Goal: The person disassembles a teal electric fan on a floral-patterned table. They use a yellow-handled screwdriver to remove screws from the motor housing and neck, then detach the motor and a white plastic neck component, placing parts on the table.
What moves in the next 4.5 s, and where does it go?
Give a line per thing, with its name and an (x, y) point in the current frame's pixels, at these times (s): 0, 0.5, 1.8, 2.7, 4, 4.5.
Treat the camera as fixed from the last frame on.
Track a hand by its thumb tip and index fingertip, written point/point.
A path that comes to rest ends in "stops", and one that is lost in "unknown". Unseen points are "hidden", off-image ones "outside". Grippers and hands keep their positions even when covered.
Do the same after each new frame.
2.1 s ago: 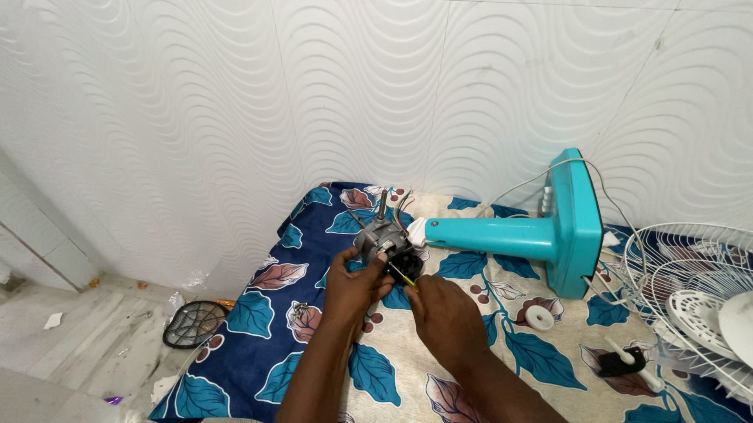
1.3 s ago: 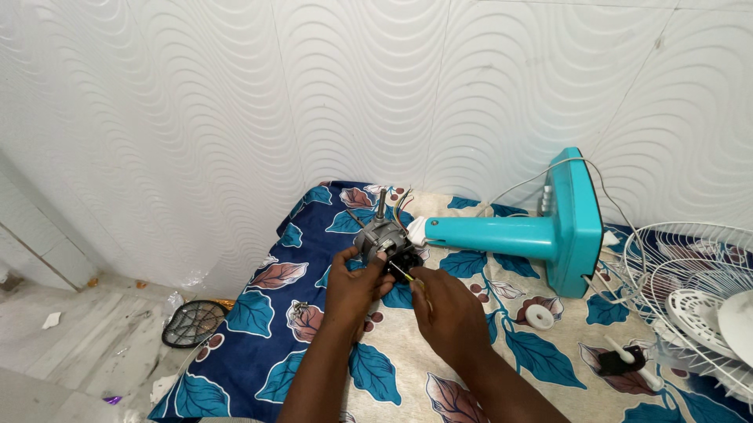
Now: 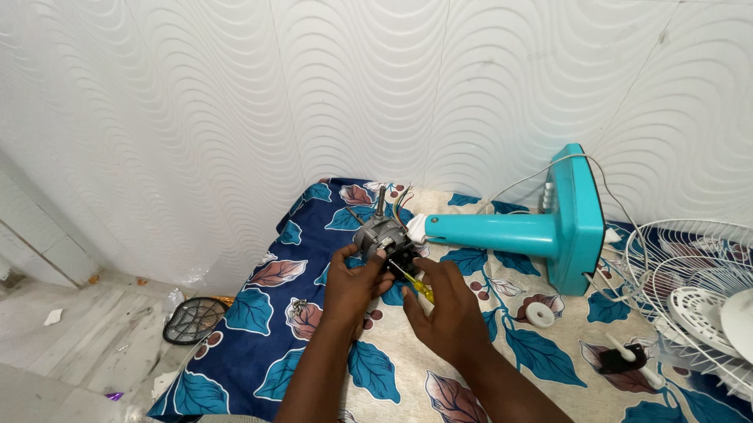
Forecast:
left hand: (382, 251)/(359, 249) (382, 251)/(358, 248) (380, 249)/(358, 247) (382, 252)/(358, 249) (388, 274)/(397, 256) (388, 273)/(397, 253)

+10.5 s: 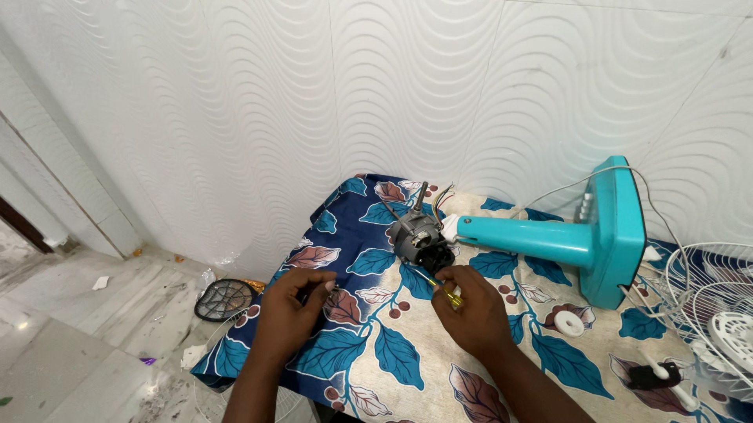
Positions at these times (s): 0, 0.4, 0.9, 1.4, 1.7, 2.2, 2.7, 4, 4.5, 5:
left hand: (330, 286)/(331, 277) (319, 292)/(318, 273) (313, 290)/(313, 272) (314, 293)/(315, 278) (317, 292)/(321, 284) (313, 291)/(317, 278) (391, 274)/(389, 238) (406, 271)/(416, 242) (414, 262)/(424, 244) (418, 265)/(428, 244)
right hand: (437, 292)/(441, 276) (439, 293)/(441, 277) (438, 291)/(441, 275) (438, 290)/(440, 274) (439, 288)/(442, 273) (441, 285)/(445, 270) (446, 284)/(450, 271) (449, 276)/(455, 272) (447, 286)/(451, 277) (448, 290)/(450, 284)

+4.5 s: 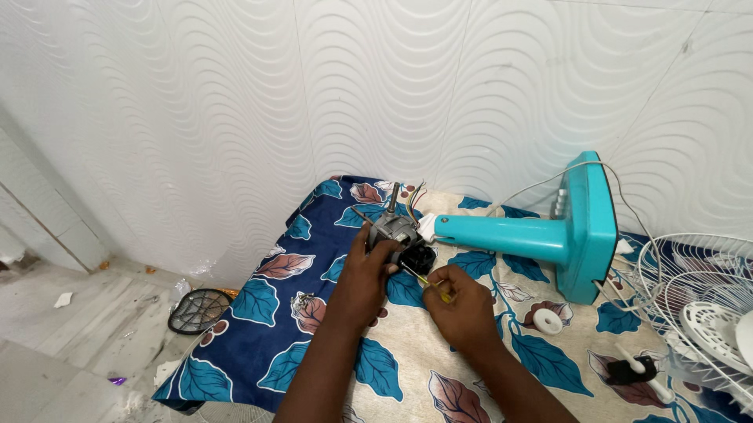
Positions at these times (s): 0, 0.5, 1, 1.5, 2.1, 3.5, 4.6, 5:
left hand: (393, 265)/(402, 247) (397, 268)/(406, 246) (396, 265)/(404, 249) (394, 261)/(404, 251) (393, 260)/(403, 247) (394, 259)/(402, 248) (395, 259)/(403, 249) (401, 280)/(398, 251)

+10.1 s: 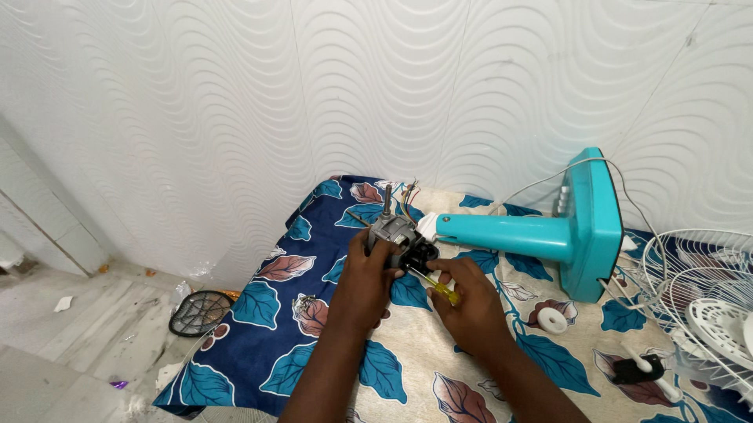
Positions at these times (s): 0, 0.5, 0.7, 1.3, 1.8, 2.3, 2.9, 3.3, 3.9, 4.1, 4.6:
yellow-handled screwdriver: (434, 284) (434, 287) (436, 287) (442, 272) (440, 273) (446, 274) (447, 277) (448, 277) (447, 277) (444, 278) (440, 278)
black plastic gearbox: (419, 253) (419, 256) (420, 256) (420, 259) (424, 264) (433, 272) (432, 277) (431, 279) (429, 280) (425, 274) (423, 270)
left hand: (402, 272)/(399, 248) (406, 272)/(400, 245) (409, 269)/(399, 242) (409, 273)/(399, 245) (409, 271)/(397, 246) (409, 272)/(397, 241) (405, 273)/(387, 241) (415, 284)/(409, 267) (423, 289)/(415, 276) (417, 285)/(414, 273) (416, 282)/(415, 269)
right hand: (429, 295)/(430, 265) (432, 296)/(431, 271) (434, 295)/(433, 271) (421, 290)/(435, 248) (426, 285)/(434, 257) (436, 289)/(442, 262) (434, 293)/(439, 266) (434, 290)/(437, 267) (431, 288)/(435, 267) (428, 285)/(432, 265) (420, 288)/(424, 271)

